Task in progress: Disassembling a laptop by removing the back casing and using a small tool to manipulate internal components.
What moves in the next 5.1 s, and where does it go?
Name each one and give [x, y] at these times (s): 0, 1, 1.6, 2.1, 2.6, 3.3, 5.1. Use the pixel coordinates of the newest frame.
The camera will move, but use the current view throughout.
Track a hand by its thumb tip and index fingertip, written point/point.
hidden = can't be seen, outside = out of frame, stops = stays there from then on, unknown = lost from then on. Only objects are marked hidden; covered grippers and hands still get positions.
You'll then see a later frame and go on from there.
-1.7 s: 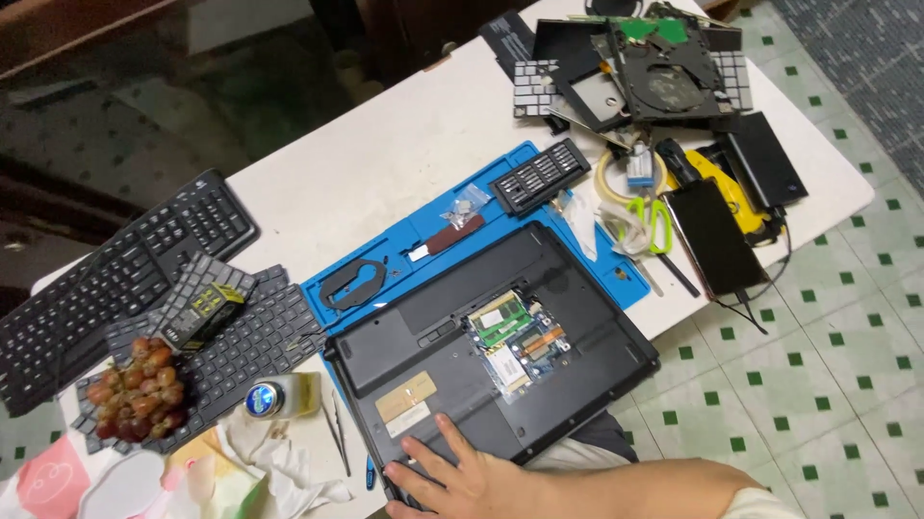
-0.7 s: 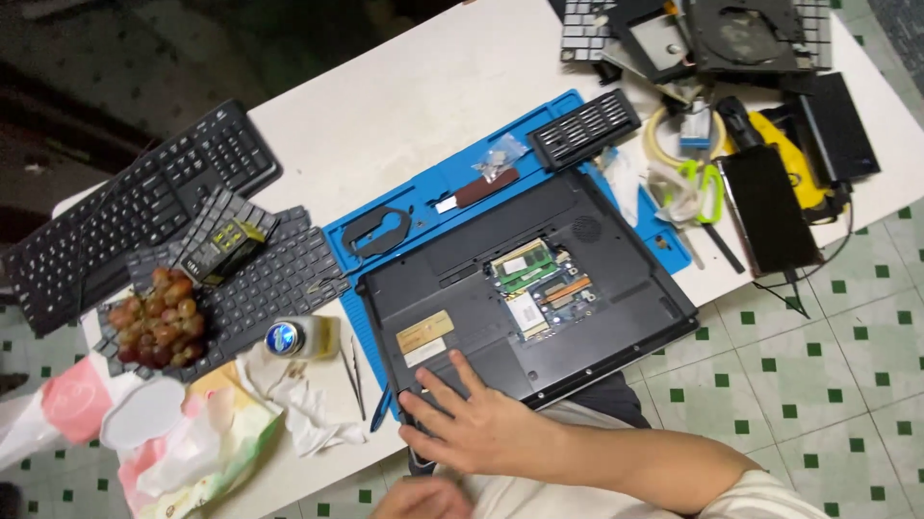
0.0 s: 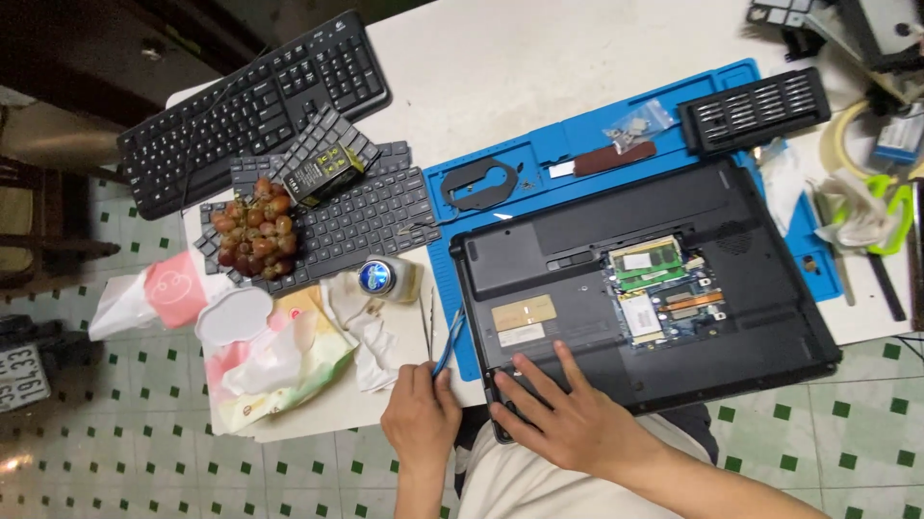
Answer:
blue and black toothbrush: [450, 340] [424, 334] [510, 115] [508, 85] stops
left hand: [441, 369]/[436, 370] [413, 393]/[415, 391] [462, 341]/[452, 320] [405, 360]/[402, 354] [460, 364]/[493, 322] [169, 302]/[150, 281] unknown
right hand: [525, 415]/[491, 405] [522, 402]/[489, 390] [545, 162]/[548, 157] [543, 94]/[547, 72] [573, 416]/[563, 317] [733, 258]/[741, 212] [780, 286]/[792, 258]

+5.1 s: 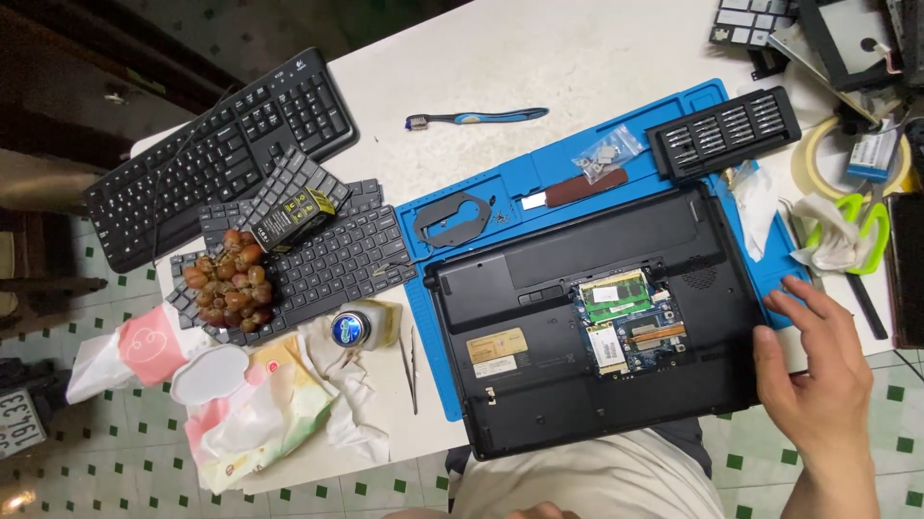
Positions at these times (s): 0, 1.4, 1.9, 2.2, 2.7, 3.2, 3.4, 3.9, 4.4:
black curved plastic piece: [453, 219] [597, 250] [903, 132] outside outside outside stops
black screwdriver handle: [865, 304] [865, 304] [865, 304] [865, 304] [865, 304] [865, 304] [870, 306] [845, 323] [851, 330]
crumpled stained tissue: [827, 234] [827, 234] [827, 234] [827, 234] [827, 234] [827, 234] [827, 234] [779, 234] [785, 253]
right hand: [763, 327]/[774, 298] [706, 303]/[694, 249] outside outside outside [880, 310]/[900, 294] [876, 316]/[894, 314] [871, 344]/[870, 340] [898, 357]/[894, 352]

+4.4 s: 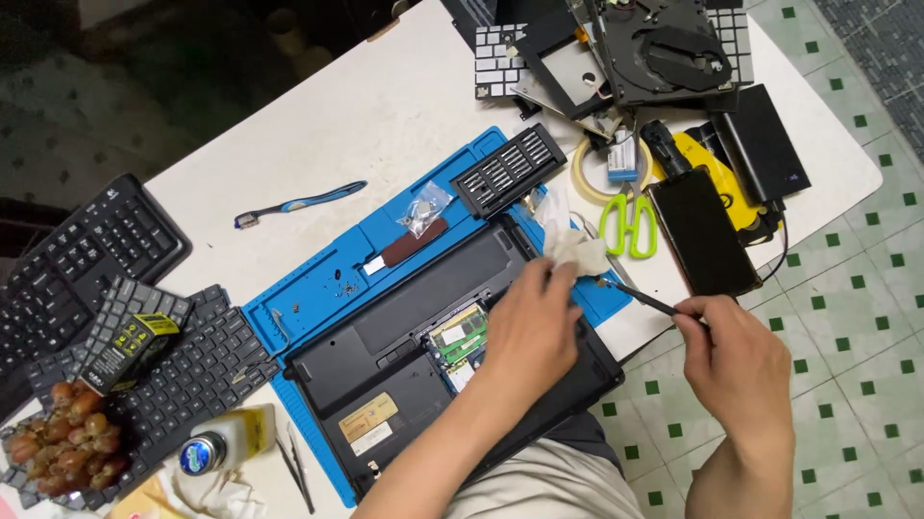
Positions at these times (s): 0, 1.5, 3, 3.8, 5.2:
black screwdriver handle: [653, 303] [630, 262] [595, 275] [593, 272] [600, 249]
screwdriver bit tray: [508, 170] [508, 170] [512, 160] [509, 169] [530, 165]
left hand: [574, 315]/[567, 269] [462, 222]/[461, 225] [468, 188]/[465, 183] [470, 196]/[463, 179] [526, 198]/[507, 144]
right hand: [685, 316]/[684, 312] [646, 269]/[637, 258] [611, 273]/[607, 265] [608, 271]/[606, 262] [610, 258]/[607, 246]

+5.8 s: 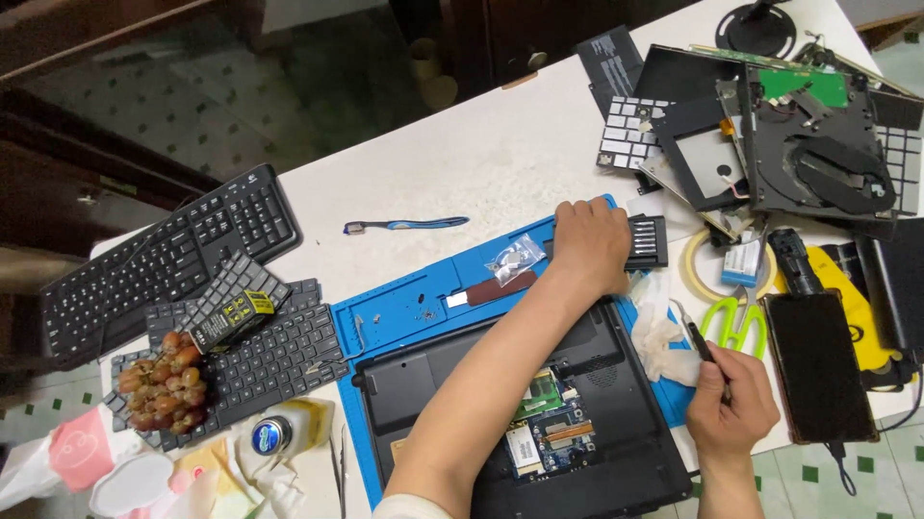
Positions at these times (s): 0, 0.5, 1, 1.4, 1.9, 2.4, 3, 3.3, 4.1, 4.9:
black screwdriver handle: [700, 346] [703, 348] [702, 350] [699, 353] [700, 355] [693, 357] [696, 354] [694, 353] [706, 345] outside
screwdriver bit tray: [632, 242] [634, 240] [494, 175] [497, 191] [476, 198] stops
flat dark bit case sleeve: hidden hidden [506, 195] [508, 210] [442, 222] stops
black laptop memory cover: hidden hidden hidden hidden hidden hidden hidden hidden [521, 137] [491, 441]
stack of scrap laptop parts: [758, 144] [758, 144] [758, 144] [758, 144] [758, 144] [768, 149] [749, 168] [740, 168] [761, 168] [761, 168]
left hand: [627, 276]/[609, 228] [607, 266]/[613, 219] [483, 206]/[477, 170] [487, 224]/[480, 186] [626, 93]/[599, 99] [623, 118]/[603, 116] [658, 132]/[629, 126] [620, 135]/[614, 129] [493, 137]/[497, 151] [474, 504]/[472, 477]
right hand: [709, 363]/[711, 350] [711, 365]/[712, 349] [713, 366]/[710, 349] [712, 369]/[711, 352] [713, 366]/[709, 355] [707, 373]/[705, 357] [708, 372]/[708, 353] [707, 373]/[707, 355] [718, 364]/[714, 348] outside

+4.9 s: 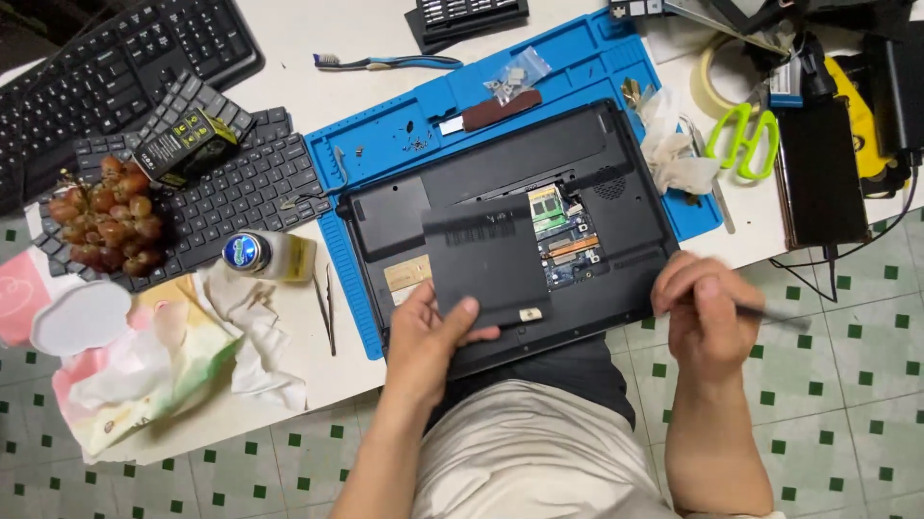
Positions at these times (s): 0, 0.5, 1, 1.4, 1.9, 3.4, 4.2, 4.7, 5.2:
black screwdriver handle: [762, 314] [640, 284] [650, 238] [700, 198] [713, 200] [698, 207] [712, 111] [796, 24] [665, 186]
screwdriver bit tray: [471, 12] [471, 12] [471, 12] [471, 12] [464, 2] [469, 10] outside outside [510, 181]
black laptop memory cover: [487, 264] [497, 279] [451, 279] [449, 298] stops
left hand: [477, 300]/[472, 282] [483, 309]/[474, 305] [444, 328]/[413, 297] [433, 300]/[384, 276] [415, 12]/outside [415, 16]/[430, 2] [463, 41]/outside [454, 49]/[427, 4] [479, 236]/[451, 175]
right hand: [702, 277]/[672, 293] [601, 267]/[589, 251] [616, 234]/[613, 215] [667, 192]/[674, 172] [695, 172]/[689, 170] [684, 168]/[676, 173] [711, 120]/[702, 108] [742, 39]/[688, 97] [766, 256]/[768, 266]

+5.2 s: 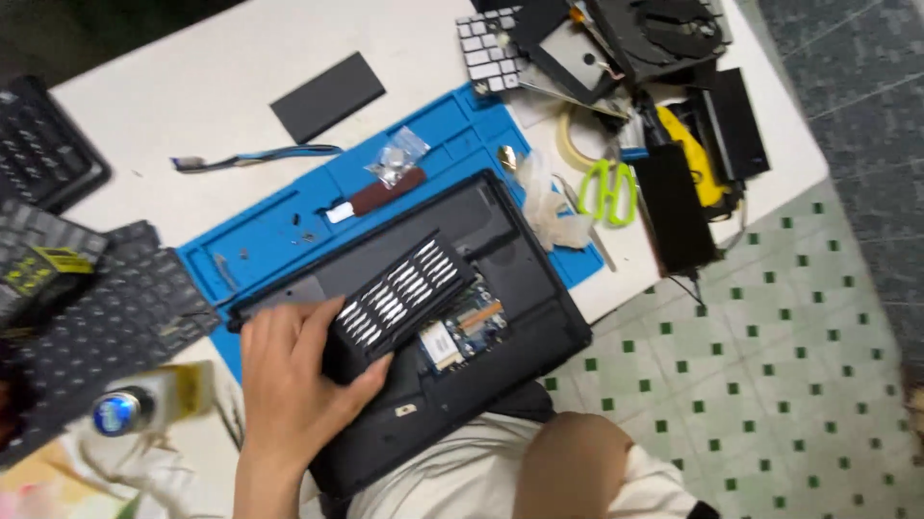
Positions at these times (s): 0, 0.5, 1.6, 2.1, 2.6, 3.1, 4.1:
black screwdriver handle: [533, 311] [492, 382] hidden hidden hidden [511, 311] [384, 429]
screwdriver bit tray: [400, 296] [375, 363] [366, 359] [370, 355] [360, 360] stops
left hand: [381, 351]/[339, 298] [367, 411]/[323, 370] [367, 412]/[309, 373] [367, 411]/[311, 373] [364, 407]/[302, 367] [286, 463]/[273, 438] [374, 479]/[388, 464]
right hand: [617, 401]/[623, 396] [456, 374]/[441, 376] [350, 403]/[349, 391] [346, 409]/[343, 395] [403, 372]/[393, 344] [498, 316]/[504, 298] [368, 438]/[367, 448]

